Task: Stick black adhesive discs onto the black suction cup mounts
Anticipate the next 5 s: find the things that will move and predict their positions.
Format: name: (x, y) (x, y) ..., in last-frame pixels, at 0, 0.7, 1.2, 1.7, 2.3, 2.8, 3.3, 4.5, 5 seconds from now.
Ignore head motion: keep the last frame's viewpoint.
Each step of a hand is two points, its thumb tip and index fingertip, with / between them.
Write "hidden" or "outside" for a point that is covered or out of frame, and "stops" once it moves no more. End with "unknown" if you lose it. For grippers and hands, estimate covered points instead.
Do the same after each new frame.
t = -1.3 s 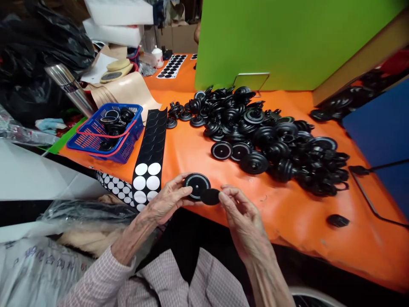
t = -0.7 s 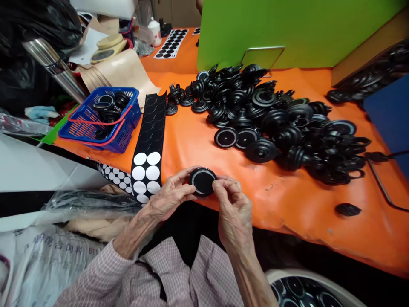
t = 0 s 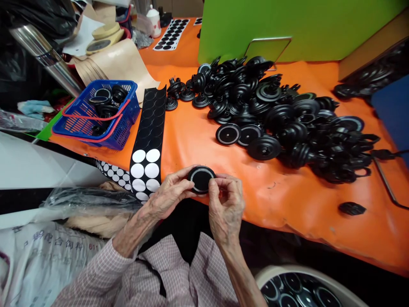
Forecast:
black suction cup mount: (201, 180) (191, 176) (92, 104) stops
black adhesive disc: (201, 180) (191, 176) (92, 104) stops
black suction cup mount: (228, 134) (228, 134) (228, 134) (228, 134) (228, 134) (228, 134) (218, 136) (218, 172) (214, 179)
black adhesive disc: hidden hidden hidden (142, 144) (164, 139) (237, 150) (252, 174) (244, 188) (220, 180)
left hand: (199, 183)/(205, 168) (184, 169)/(186, 163) (119, 137)/(119, 133) (144, 147)/(146, 145) (146, 145)/(139, 145) (216, 137)/(211, 127) (214, 134)/(218, 130) (219, 173)/(218, 164) (214, 185)/(216, 168)
right hand: (213, 180)/(212, 185) (190, 170)/(193, 175) (144, 117)/(146, 120) (150, 148)/(147, 140) (173, 142)/(163, 147) (238, 149)/(231, 158) (254, 178)/(245, 178) (251, 190)/(254, 177) (232, 180)/(228, 187)

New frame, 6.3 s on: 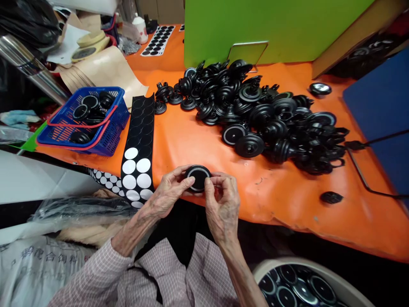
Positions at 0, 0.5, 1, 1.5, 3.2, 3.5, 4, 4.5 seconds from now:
black suction cup mount: (197, 178) (175, 165) (80, 97) stops
black adhesive disc: (198, 178) (176, 165) (80, 96) stops
black suction cup mount: (204, 112) (204, 112) (204, 112) (204, 112) (189, 147) (184, 155) (185, 159) (194, 167)
black adhesive disc: hidden hidden hidden (158, 156) hidden (204, 188) (204, 180) (203, 170)
left hand: (198, 179)/(199, 169) (163, 159)/(168, 152) (126, 160)/(119, 152) (138, 154)/(140, 153) (193, 155)/(196, 138) (195, 160)/(188, 147) (178, 148)/(188, 156) (193, 165)/(201, 160)
right hand: (210, 179)/(208, 185) (167, 161)/(176, 168) (142, 154)/(142, 148) (147, 160)/(150, 154) unknown

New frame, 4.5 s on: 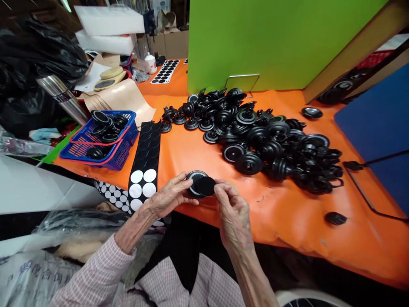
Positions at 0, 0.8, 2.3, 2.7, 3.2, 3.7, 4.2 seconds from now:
black suction cup mount: (197, 183) (198, 187) (101, 119) (101, 119) (101, 119) hidden hidden
black adhesive disc: (205, 186) (199, 187) (101, 118) (101, 118) (101, 118) hidden hidden
black suction cup mount: (166, 127) (166, 127) (166, 127) (166, 127) (190, 154) (195, 154) (193, 156)
black suction cup mount: (191, 125) (191, 125) (191, 125) (191, 122) (201, 164) (211, 169) (205, 171)
black suction cup mount: (248, 164) (248, 164) (248, 164) (248, 164) (248, 164) (227, 163) (234, 167)
small black cap: (335, 218) (335, 218) (335, 218) (335, 218) (335, 218) (335, 218) (266, 201)
left hand: (196, 181)/(203, 176) (196, 191)/(202, 177) (122, 128)/(120, 122) (166, 125)/(165, 121) (190, 150)/(189, 149) (211, 174)/(213, 166) (237, 176)/(233, 157)
right hand: (217, 186)/(213, 190) (208, 186)/(206, 190) unknown

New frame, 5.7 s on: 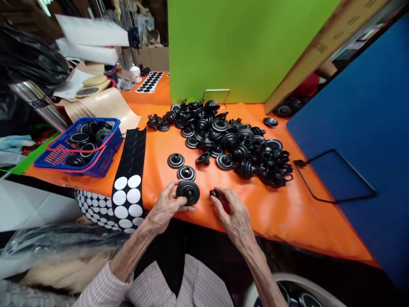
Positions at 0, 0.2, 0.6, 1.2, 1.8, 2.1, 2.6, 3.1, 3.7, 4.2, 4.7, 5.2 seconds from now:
black suction cup mount: (186, 174) (186, 174) (186, 174) (186, 174) (186, 174) (186, 174) (200, 186) (199, 187) (200, 187) (202, 188) (200, 185) (194, 187)
black suction cup mount: (188, 193) (189, 192) (189, 194) (188, 193) (166, 174) (162, 175) stops
small black cap: (214, 194) (202, 198) hidden hidden hidden hidden hidden hidden hidden hidden hidden hidden
small black cap: hidden hidden hidden hidden (275, 180) (261, 182) (231, 195) (209, 193) (207, 193) (204, 194) (201, 191) (210, 195)
left hand: (192, 195)/(186, 181) (194, 198)/(190, 182) (196, 199)/(193, 184) (188, 196)/(187, 184) (169, 172)/(160, 166) (183, 169)/(177, 162) (205, 188)/(196, 177) (205, 197)/(202, 181) (205, 195)/(203, 182) (205, 198)/(204, 179) (202, 194)/(200, 175) (198, 186)/(194, 186)
right hand: (213, 195)/(211, 190) (203, 204)/(203, 194) (197, 206)/(195, 191) (191, 196)/(191, 195) (270, 182)/(276, 175) (257, 185)/(257, 180) (228, 196)/(225, 192) (206, 196)/(204, 185) (205, 193)/(206, 191) (207, 195)/(205, 185) (204, 193)/(205, 181) (204, 198)/(203, 186)

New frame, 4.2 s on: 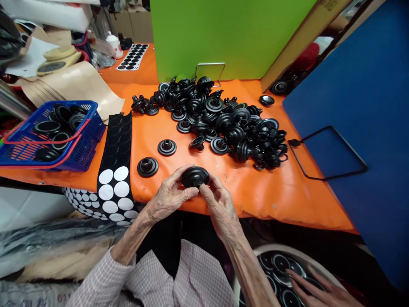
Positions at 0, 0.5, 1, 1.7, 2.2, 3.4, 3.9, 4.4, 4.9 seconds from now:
black suction cup mount: (167, 147) (167, 147) (167, 147) (167, 147) (167, 147) (167, 147) (168, 148) (167, 147) (184, 184)
black suction cup mount: (195, 177) (192, 174) (187, 177) (188, 179) (190, 181) (184, 174) (174, 164) stops
small black cap: (197, 183) (194, 180) (204, 184) (195, 179) hidden hidden (174, 161) stops
small black cap: hidden hidden hidden hidden hidden hidden (254, 167) (223, 177) (197, 186)
left hand: (199, 188)/(197, 167) (195, 184)/(192, 163) (191, 175)/(187, 176) (196, 183)/(189, 176) (193, 185)/(192, 176) (186, 177)/(182, 167) (170, 149)/(165, 141) (176, 150)/(166, 138) (192, 191)/(185, 173)
right hand: (200, 184)/(198, 174) (197, 182)/(198, 170) (198, 188)/(196, 176) (194, 189)/(191, 173) (196, 182)/(193, 177) (192, 180)/(199, 163) (247, 166)/(247, 161) (226, 175)/(221, 171) (196, 192)/(194, 181)

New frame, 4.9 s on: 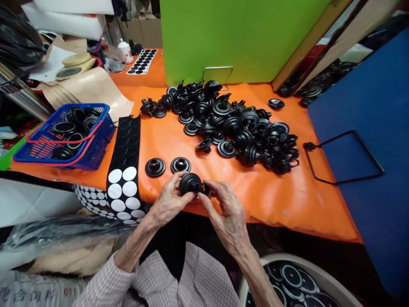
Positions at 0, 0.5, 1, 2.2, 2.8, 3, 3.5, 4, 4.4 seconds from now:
black suction cup mount: (190, 185) (193, 183) (193, 181) (197, 178) (198, 178) (191, 175) (186, 162) (192, 181) (190, 183)
black suction cup mount: (204, 146) (204, 146) (204, 146) (204, 146) (204, 146) (204, 146) (210, 157) (220, 166) (220, 166)
small black cap: (204, 188) (200, 187) hidden (202, 185) (200, 183) (199, 183) (198, 181) (197, 180) (193, 186)
left hand: (199, 193)/(192, 175) (199, 189)/(197, 174) (196, 191)/(193, 173) (205, 191)/(201, 174) (203, 191)/(202, 178) (196, 183)/(192, 171) (186, 166)/(181, 155) (192, 177)/(193, 169) (193, 182)/(193, 173)
right hand: (203, 194)/(201, 183) (199, 196)/(209, 173) (198, 190)/(198, 182) (208, 181)/(204, 172) (202, 185)/(203, 181) (200, 178)/(199, 170) (212, 154)/(209, 159) (201, 182)/(201, 177) (199, 183)/(196, 178)

